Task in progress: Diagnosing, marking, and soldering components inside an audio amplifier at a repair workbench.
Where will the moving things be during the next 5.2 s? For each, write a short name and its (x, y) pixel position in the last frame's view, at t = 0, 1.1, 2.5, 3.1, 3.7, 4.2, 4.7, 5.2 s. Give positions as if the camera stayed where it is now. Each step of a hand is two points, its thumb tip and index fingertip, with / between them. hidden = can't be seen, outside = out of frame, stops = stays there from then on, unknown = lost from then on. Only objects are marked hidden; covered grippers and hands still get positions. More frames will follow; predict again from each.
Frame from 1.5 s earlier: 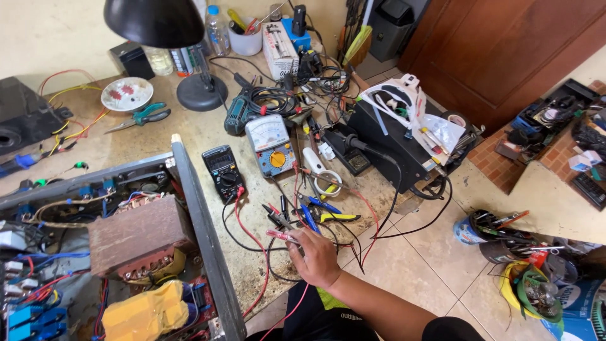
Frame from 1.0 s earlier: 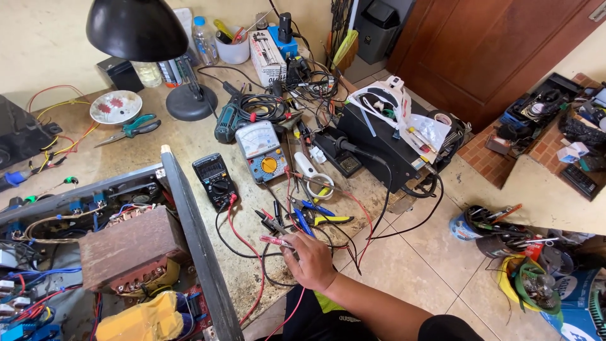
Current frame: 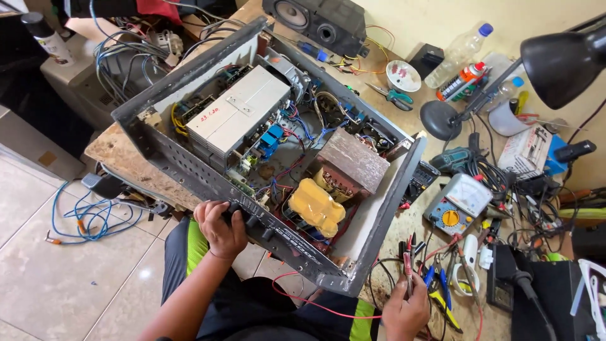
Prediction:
white marker pen with red end: (409, 275) (407, 276) (407, 277) (407, 276) (407, 275) (408, 276) (421, 276) (406, 232)
translucent pink marker cap: (407, 260) (404, 261) (406, 261) (406, 260) (405, 259) (405, 260) (423, 260) (408, 215)
right hand: (404, 281)/(411, 274) (402, 283)/(409, 274) (402, 283)/(410, 275) (402, 282)/(409, 275) (402, 282)/(409, 275) (402, 281)/(409, 274) (417, 279)/(418, 273) (400, 244)/(409, 240)

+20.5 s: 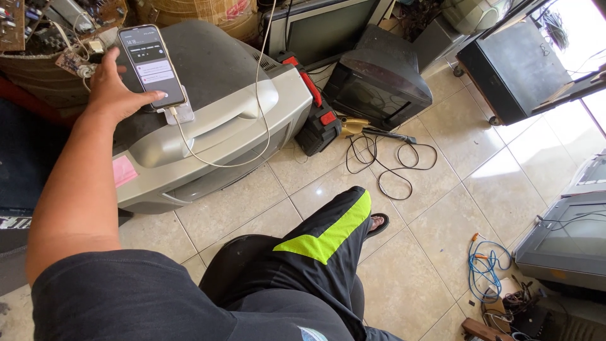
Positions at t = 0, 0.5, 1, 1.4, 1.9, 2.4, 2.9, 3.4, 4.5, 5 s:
black wheeled swivel stool: (275, 279) (275, 279) (275, 279) (275, 279) (275, 279) (275, 279) outside outside hidden hidden
left hand: (159, 95)/(116, 50) (100, 57)/(84, 55) (361, 256)/(365, 239) outside/(440, 315) outside outside (352, 337)/(356, 320) outside outside outside

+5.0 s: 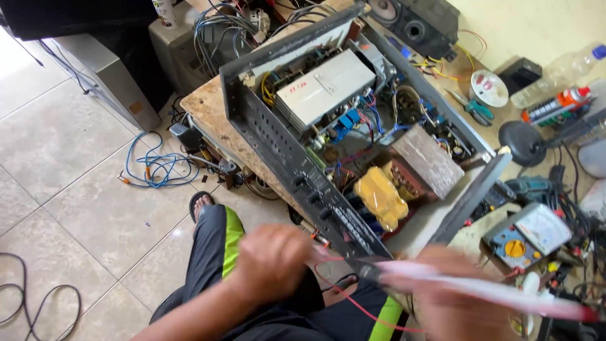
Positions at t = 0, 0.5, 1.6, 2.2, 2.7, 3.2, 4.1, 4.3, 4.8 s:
white marker pen with red end: (492, 292) (347, 90) (352, 101) (354, 102) (357, 99) (359, 98) stops
translucent pink marker cap: (322, 254) (190, 77) (193, 81) stops
left hand: (303, 244)/(306, 246) (199, 79)/(189, 88) (207, 81)/(189, 91) stops
right hand: (448, 283)/(428, 270) (319, 96)/(321, 85) (323, 107)/(326, 103) (324, 109)/(328, 104) (326, 107)/(331, 103) (328, 106)/(332, 102) stops

